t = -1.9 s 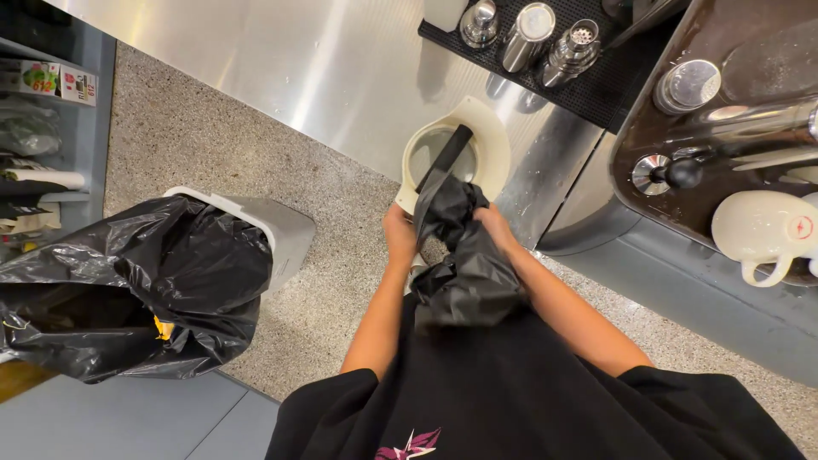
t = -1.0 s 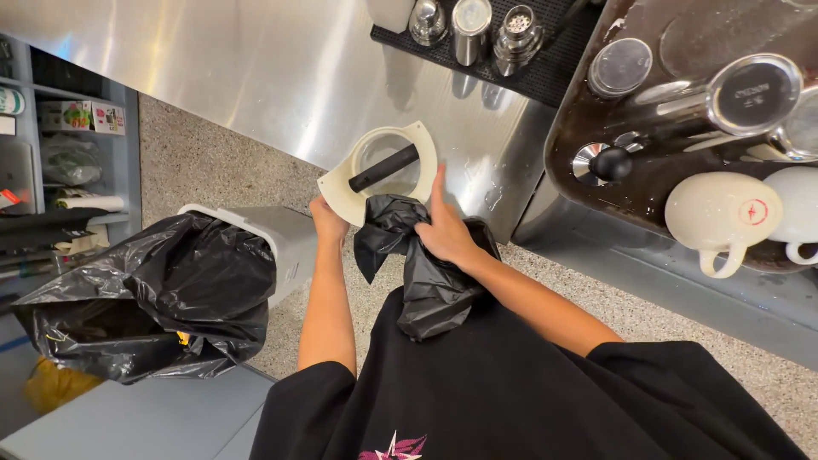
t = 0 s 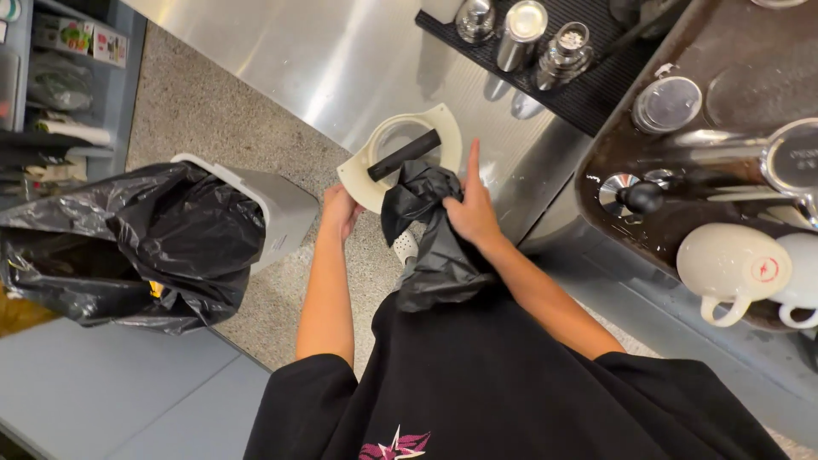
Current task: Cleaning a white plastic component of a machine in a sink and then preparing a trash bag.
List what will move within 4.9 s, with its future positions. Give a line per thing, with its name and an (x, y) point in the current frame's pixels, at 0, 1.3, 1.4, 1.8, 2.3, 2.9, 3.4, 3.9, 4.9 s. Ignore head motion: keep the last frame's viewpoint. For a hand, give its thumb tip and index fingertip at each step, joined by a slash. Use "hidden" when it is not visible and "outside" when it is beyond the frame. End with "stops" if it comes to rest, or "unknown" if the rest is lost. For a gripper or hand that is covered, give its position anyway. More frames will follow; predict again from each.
white plastic knock-box top with black bar: (401, 156) (362, 112) (353, 90) (293, 41) outside outside outside outside outside
black trash bag: (435, 238) (328, 162) (305, 135) (218, 60) outside outside outside outside outside
left hand: (357, 180)/(366, 180) (275, 147)/(268, 135) (248, 133)/(245, 123) (138, 58)/(140, 48) outside outside outside outside outside
right hand: (449, 200)/(478, 141) (330, 122)/(324, 62) (306, 103)/(300, 45) (205, 15)/outside outside outside outside outside outside

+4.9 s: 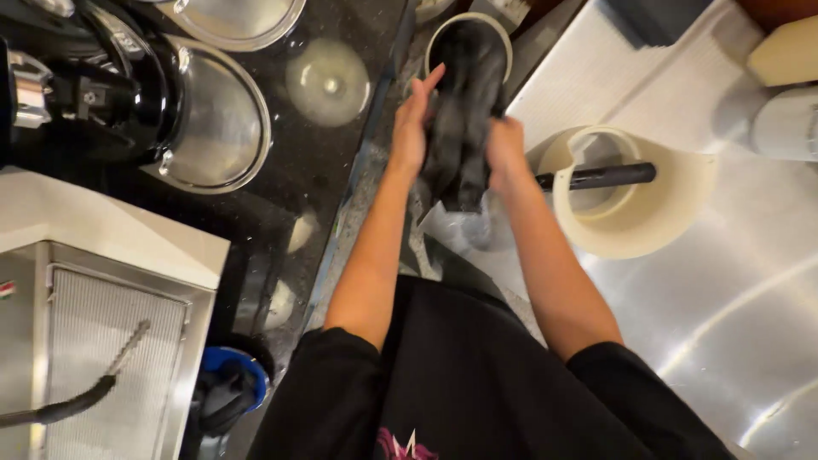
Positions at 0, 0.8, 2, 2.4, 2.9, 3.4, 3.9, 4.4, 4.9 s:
black trash bag: (463, 112) (468, 78) (477, 61) (480, 67) (470, 72) (455, 66) (460, 77) (452, 67) (470, 71)
left hand: (425, 87)/(445, 72) (434, 67)/(414, 70) (448, 56)/(420, 51) (461, 27)/(451, 11) (472, 114)/(416, 55) (448, 109)/(404, 48) (464, 130)/(412, 59) (466, 125)/(424, 64) (464, 127)/(414, 71)

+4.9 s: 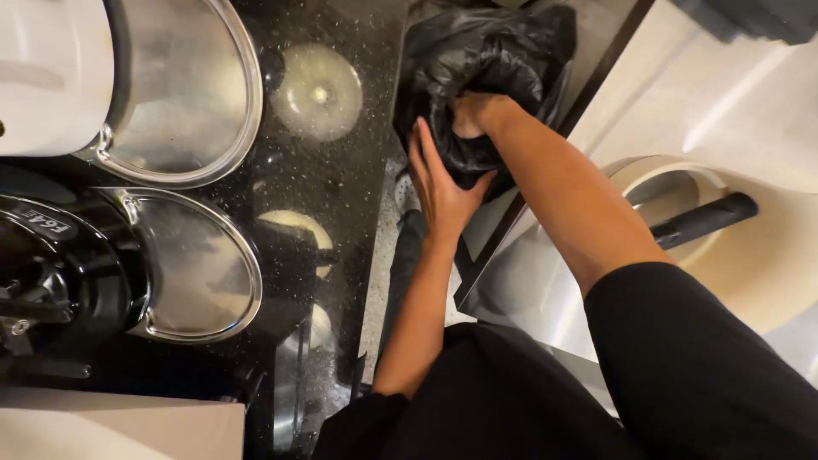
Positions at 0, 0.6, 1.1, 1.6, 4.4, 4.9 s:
black trash bag: (486, 79) (492, 74) (489, 89) (485, 111) outside (551, 23)
left hand: (492, 167)/(417, 116) (493, 166)/(414, 80) (479, 136)/(448, 78) (407, 38)/(415, 54) outside outside
right hand: (463, 113)/(461, 105) (469, 121)/(455, 110) (550, 118)/(557, 87) (550, 62)/(549, 53) unknown

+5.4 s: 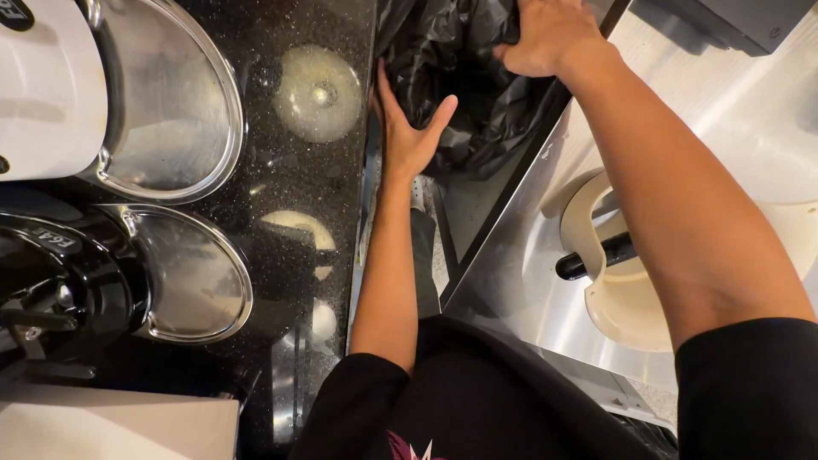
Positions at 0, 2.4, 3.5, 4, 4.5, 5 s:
white plastic knock-box top with black bar: (622, 262) (622, 262) (558, 174) (475, 88) (464, 72) (471, 45)
black trash bag: (467, 79) (464, 198) stops
left hand: (450, 104)/(376, 64) (456, 194)/(439, 160) (497, 187)/(461, 168) (427, 189)/(418, 198) (427, 161)/(418, 173) (429, 117)/(393, 114)

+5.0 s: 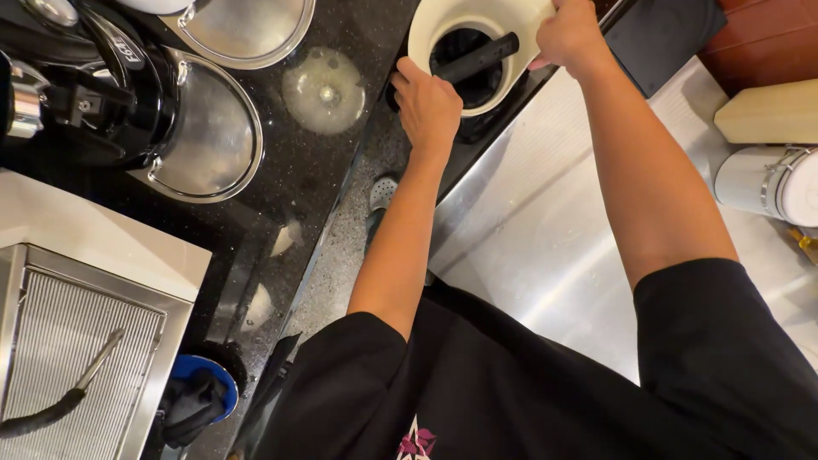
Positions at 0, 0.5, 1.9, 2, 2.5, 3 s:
white plastic knock-box top with black bar: (476, 49) (477, 66) (475, 59) (474, 62) (472, 60) (466, 66)
left hand: (438, 80)/(414, 70) (442, 95)/(429, 79) (425, 69)/(433, 65) (421, 78)/(430, 73) (420, 67)/(425, 54) (419, 89)/(425, 86)
right hand: (550, 29)/(537, 9) (543, 48)/(536, 43) (545, 39)/(536, 33) (540, 39)/(532, 35) (539, 47)/(530, 7) (528, 59)/(520, 34)

